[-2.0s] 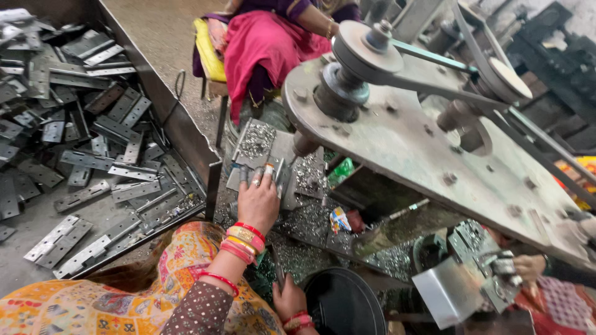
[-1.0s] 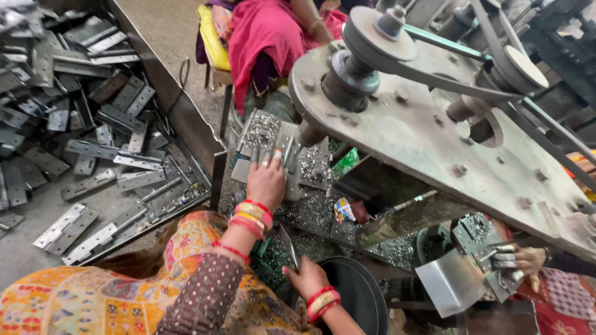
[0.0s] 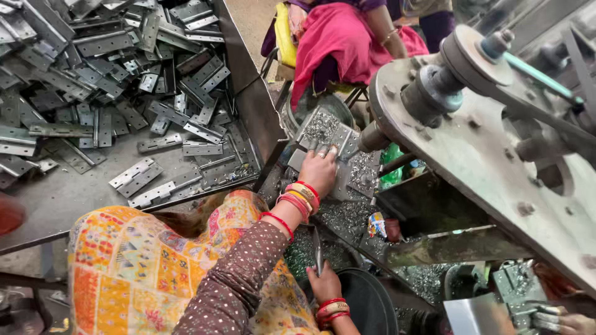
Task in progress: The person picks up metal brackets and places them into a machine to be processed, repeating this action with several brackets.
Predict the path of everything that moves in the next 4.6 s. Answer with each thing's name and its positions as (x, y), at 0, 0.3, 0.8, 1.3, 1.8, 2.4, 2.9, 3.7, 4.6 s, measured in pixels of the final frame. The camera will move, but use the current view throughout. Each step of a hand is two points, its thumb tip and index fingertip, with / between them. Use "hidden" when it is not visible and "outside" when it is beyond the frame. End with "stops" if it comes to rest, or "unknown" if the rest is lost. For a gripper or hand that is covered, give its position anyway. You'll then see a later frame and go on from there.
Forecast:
steel hinge bracket: (343, 142) (323, 148) (339, 147) (337, 143) (337, 143) (337, 143) (337, 143) (337, 143) hidden
steel hinge bracket: (204, 132) (204, 132) (204, 132) (204, 132) (182, 128) (285, 145) (337, 175) (335, 161) (337, 154)
left hand: (331, 169)/(329, 165) (317, 176)/(315, 175) (324, 176)/(323, 172) (188, 161)/(186, 147) (188, 148)/(190, 139) (272, 149)/(275, 133) (328, 196)/(326, 184) (325, 180)/(325, 175) (325, 180)/(323, 179)
right hand: (308, 267)/(317, 268) (305, 267)/(320, 267) (302, 269)/(309, 270) (311, 269)/(320, 271) (313, 267)/(322, 270) (308, 268)/(320, 270) (314, 264)/(331, 266) (307, 274)/(319, 276) (301, 266)/(311, 266)

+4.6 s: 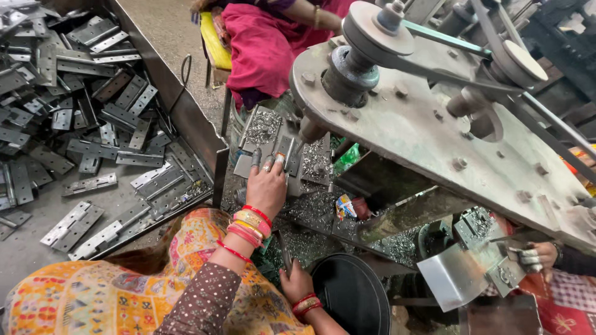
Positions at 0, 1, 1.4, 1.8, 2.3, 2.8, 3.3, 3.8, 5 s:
steel hinge bracket: (287, 154) (288, 143) (287, 154) (296, 196) (270, 168) (283, 166) (281, 166) (280, 165) (283, 152)
left hand: (281, 183)/(281, 182) (285, 169)/(284, 168) (283, 182)/(281, 181) (287, 209)/(287, 201) (279, 190)/(272, 167) (285, 180)/(279, 167) (281, 185)/(277, 176) (280, 184)/(278, 174) (279, 180)/(277, 176)

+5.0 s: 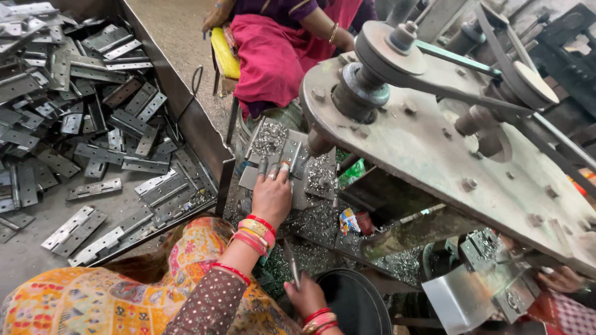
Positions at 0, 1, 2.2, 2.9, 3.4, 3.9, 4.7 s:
steel hinge bracket: (293, 156) (299, 143) (299, 143) (299, 143) (299, 143) (299, 143) hidden
steel hinge bracket: (146, 141) (136, 136) (296, 182) (299, 176) (295, 173) (294, 173) (296, 159)
metal drill press lever handle: (292, 265) (312, 259) (299, 258) (299, 257) (293, 261) (288, 268) (295, 258)
left hand: (288, 184)/(286, 180) (151, 160)/(136, 145) (263, 197)/(242, 181) (296, 191)/(291, 178) (289, 190)/(287, 178) (290, 192)/(287, 185) (289, 182)/(288, 178)
right hand: (285, 280)/(298, 278) (297, 273)/(308, 273) (291, 274)/(307, 274) (292, 273)/(306, 271) (287, 276)/(300, 275) (285, 282)/(295, 280) (288, 281)/(299, 280)

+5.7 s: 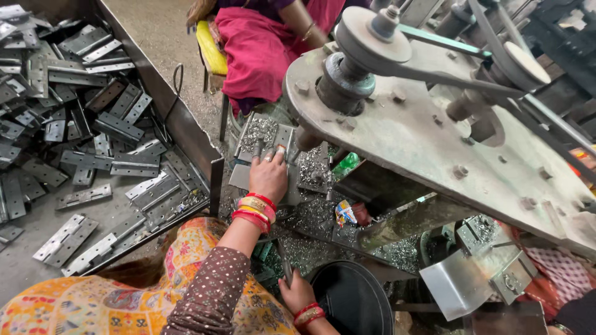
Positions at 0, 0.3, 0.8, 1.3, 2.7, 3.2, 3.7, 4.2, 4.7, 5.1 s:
steel hinge bracket: (285, 145) (285, 185) (268, 172) (281, 180) (282, 158) (282, 148) (286, 143) stops
steel hinge bracket: (135, 167) (135, 167) (135, 167) (135, 167) (135, 167) (135, 167) (135, 167) (125, 168) (128, 164) (233, 165)
metal drill press lever handle: (284, 263) (291, 258) (292, 257) (292, 258) (288, 267) (289, 258) (292, 265) (306, 259) (299, 254) (293, 258)
left hand: (281, 169)/(282, 166) (279, 211)/(277, 199) (287, 189)/(288, 182) (283, 199)/(273, 187) (280, 177)/(278, 175) (278, 180)/(277, 175) (243, 185)/(241, 167) (121, 170)/(122, 155) (126, 174)/(117, 170) (230, 203)/(235, 183)
right hand: (280, 278)/(288, 277) (284, 274)/(297, 273) (285, 275)/(298, 275) (285, 277)/(299, 277) (283, 284)/(293, 286) (285, 281)/(298, 281) (284, 280)/(291, 276) (298, 278)/(309, 279) (294, 274)/(303, 273) (288, 277)/(300, 278)

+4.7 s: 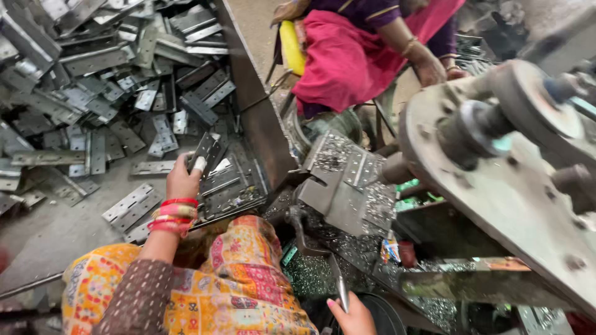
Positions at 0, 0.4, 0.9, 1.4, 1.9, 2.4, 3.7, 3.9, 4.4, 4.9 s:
steel hinge bracket: (206, 154) (319, 189) (350, 233) (357, 206) (358, 207) (362, 194) (361, 180) (362, 179) (365, 180) (374, 248)
metal drill press lever handle: (339, 283) (336, 288) (337, 289) (337, 285) (324, 292) (323, 286) (328, 290) (330, 284) (333, 287) (338, 288)
left hand: (201, 163)/(194, 157) (302, 225)/(313, 206) (335, 257)/(336, 231) (345, 222)/(342, 212) (343, 223)/(341, 213) (346, 217)/(343, 211) (351, 201)/(346, 200) (349, 202)/(346, 201) (350, 207)/(347, 207) (356, 251)/(356, 242)
right hand: (331, 303)/(339, 304) (328, 307)/(339, 310) (327, 307)/(344, 308) (328, 305)/(343, 308) (316, 307)/(325, 308) (316, 302)/(326, 302) (320, 308)/(330, 310) (323, 305)/(335, 308) (324, 306)/(336, 309) (327, 305)/(341, 310)

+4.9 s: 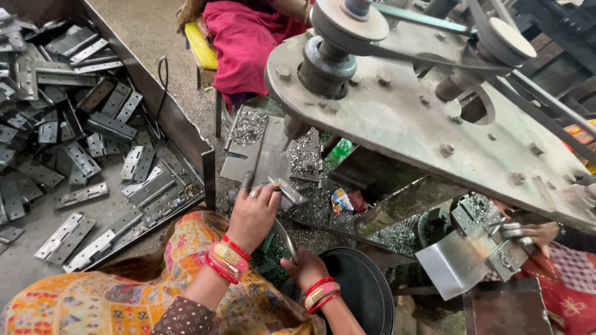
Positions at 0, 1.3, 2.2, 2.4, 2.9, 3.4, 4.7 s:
steel hinge bracket: (288, 191) (273, 162) (275, 157) (274, 160) (277, 154) (277, 146) (275, 136)
left hand: (276, 199)/(275, 192) (270, 172)/(266, 160) (272, 167)/(269, 160) (271, 176)/(267, 172) (274, 169)/(271, 168) (271, 170)/(269, 166) (147, 170)/(132, 163)
right hand: (282, 262)/(297, 262) (283, 259)/(301, 257) (282, 265)/(291, 265) (278, 268)/(288, 266) (279, 269)/(289, 269) (285, 265)/(298, 266) (295, 266)/(305, 265)

